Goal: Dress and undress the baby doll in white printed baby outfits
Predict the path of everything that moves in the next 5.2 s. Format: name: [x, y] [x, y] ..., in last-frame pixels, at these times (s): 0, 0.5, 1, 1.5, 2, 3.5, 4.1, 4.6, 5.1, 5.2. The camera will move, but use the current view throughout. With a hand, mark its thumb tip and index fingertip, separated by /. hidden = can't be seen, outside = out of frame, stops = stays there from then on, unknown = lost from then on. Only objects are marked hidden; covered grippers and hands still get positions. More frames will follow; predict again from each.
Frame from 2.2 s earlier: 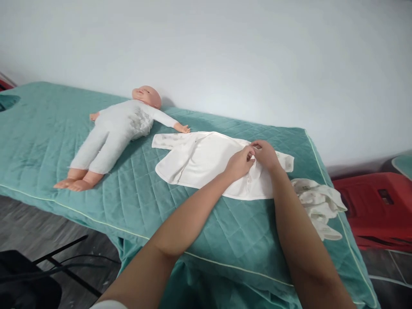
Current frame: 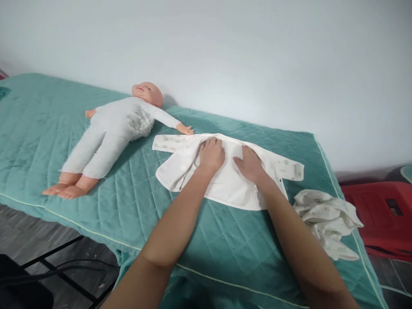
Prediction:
baby doll: [118, 120] [118, 120] [118, 120] [120, 124] [162, 121] [239, 153] [252, 158] [244, 165] [248, 164] [247, 163]
white printed baby shirt: [225, 170] [225, 170] [233, 173] [233, 173] [233, 173] [206, 170] [210, 172] stops
left hand: [222, 148]/[222, 144] [218, 147]/[216, 136] [165, 154]/[178, 145] [86, 120]/[104, 127] [130, 122]/[156, 128] [195, 151]/[194, 147] [181, 142]/[182, 143] [189, 147]/[185, 143] [196, 149]/[196, 146] [197, 148]/[198, 145]
right hand: [235, 157]/[238, 147] [236, 156]/[240, 145] [188, 148]/[189, 135] [134, 95]/[155, 96] [168, 79]/[199, 73] [203, 138]/[202, 130] [200, 149]/[209, 144] [246, 136]/[247, 126] [275, 155]/[281, 149] [274, 155]/[279, 149]

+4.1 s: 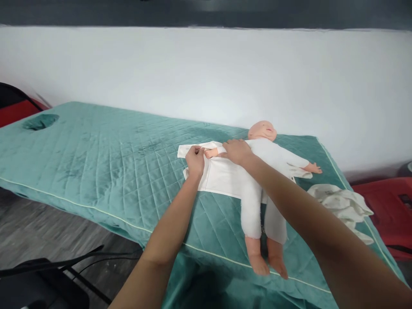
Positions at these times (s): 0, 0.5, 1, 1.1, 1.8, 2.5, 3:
baby doll: [265, 159] [259, 164] [262, 164] [261, 164] [243, 161] [246, 164] [248, 164]
white printed baby shirt: [227, 174] [228, 173] [226, 173] [226, 172] [259, 174] [232, 157] [234, 157]
left hand: [203, 149]/[204, 150] [209, 152]/[205, 150] [216, 153]/[215, 151] [218, 153]/[217, 150] [239, 132]/[240, 136] [234, 180]/[230, 173] [235, 164]/[237, 156]
right hand: [219, 154]/[225, 149] [259, 140]/[259, 132] [286, 154]/[290, 150] [284, 155]/[288, 150] [260, 159]/[261, 146] stops

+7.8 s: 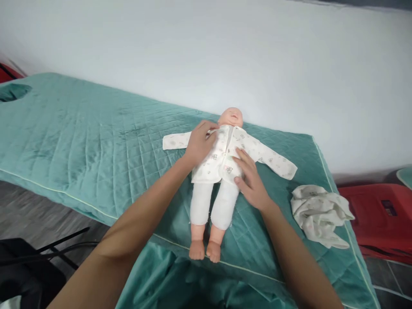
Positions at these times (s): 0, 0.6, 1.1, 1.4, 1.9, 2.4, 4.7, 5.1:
white printed baby shirt: [223, 153] [223, 155] [223, 157] [223, 158] [228, 153] [228, 154] [234, 146] [231, 147]
left hand: [214, 134]/[219, 132] [193, 184]/[196, 176] [189, 183]/[190, 185] [184, 182]/[187, 178] [178, 176]/[183, 176] [177, 177]/[184, 176] [170, 127]/[175, 123] [192, 128]/[186, 118]
right hand: [233, 179]/[230, 158] [242, 196]/[248, 179] [248, 194]/[249, 186] [273, 190]/[268, 181] [279, 162]/[275, 155] [297, 165]/[307, 155] [304, 154]/[311, 148] [247, 128]/[248, 133]

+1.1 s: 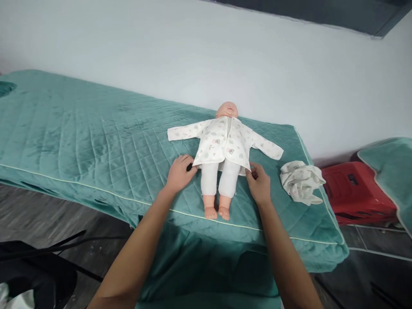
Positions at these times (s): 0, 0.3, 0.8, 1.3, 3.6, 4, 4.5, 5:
white printed baby shirt: [224, 142] [224, 143] [226, 142] [226, 142] [230, 134] [228, 133] [229, 134] [231, 131]
left hand: [197, 166]/[197, 168] [192, 164]/[195, 161] [187, 160]/[191, 160] [186, 161]/[191, 160] [173, 120]/[177, 117] [196, 118]/[191, 110] [226, 132]/[227, 123] [225, 155]/[231, 136]
right hand: [246, 170]/[247, 165] [266, 163]/[261, 158] [268, 145]/[265, 140] [283, 146]/[290, 138] [287, 136]/[292, 132] [242, 117]/[243, 121] [233, 115]/[235, 119] [233, 156]/[237, 144]

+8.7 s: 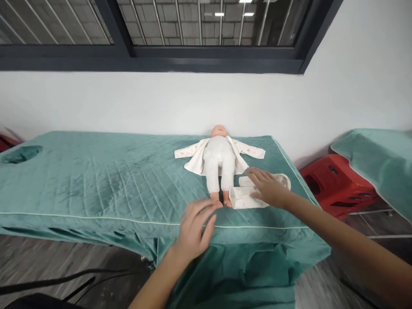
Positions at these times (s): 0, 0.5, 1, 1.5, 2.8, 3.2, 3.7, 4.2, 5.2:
white printed baby pants: [254, 192] [254, 192] [263, 186] [231, 169] [226, 179] [225, 185] [219, 192] [218, 195] [222, 212]
right hand: [251, 191]/[244, 174] [268, 171]/[271, 167] [270, 181]/[263, 177] [241, 195]/[235, 172] [242, 173]/[241, 163] [237, 146]/[233, 155] [225, 158]/[222, 161] [222, 181]/[219, 181] [231, 199]/[229, 195]

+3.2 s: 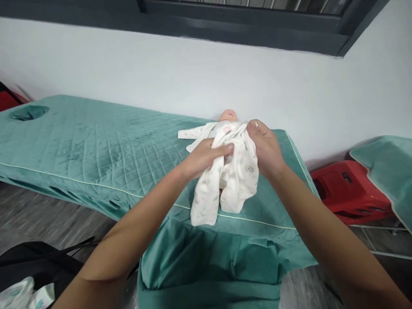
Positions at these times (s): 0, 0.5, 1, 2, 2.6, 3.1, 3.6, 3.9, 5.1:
white printed baby pants: [227, 170] [218, 178] [218, 181] [219, 200] [219, 196] [220, 181] [221, 170] [217, 171] [215, 172]
left hand: [234, 148]/[228, 153] [226, 155]/[229, 158] [227, 162]/[230, 163] [231, 187]/[229, 186] [234, 188]/[232, 187] [232, 161]/[233, 157] [228, 145]/[229, 142] [217, 153]/[218, 145] [214, 149]/[210, 151]
right hand: [251, 122]/[242, 136] [231, 141]/[227, 145] [224, 167]/[220, 167] [231, 188]/[228, 184] [235, 184]/[236, 178] [242, 168]/[244, 171] [241, 154]/[241, 156] [234, 156]/[236, 148] [213, 154]/[213, 147]

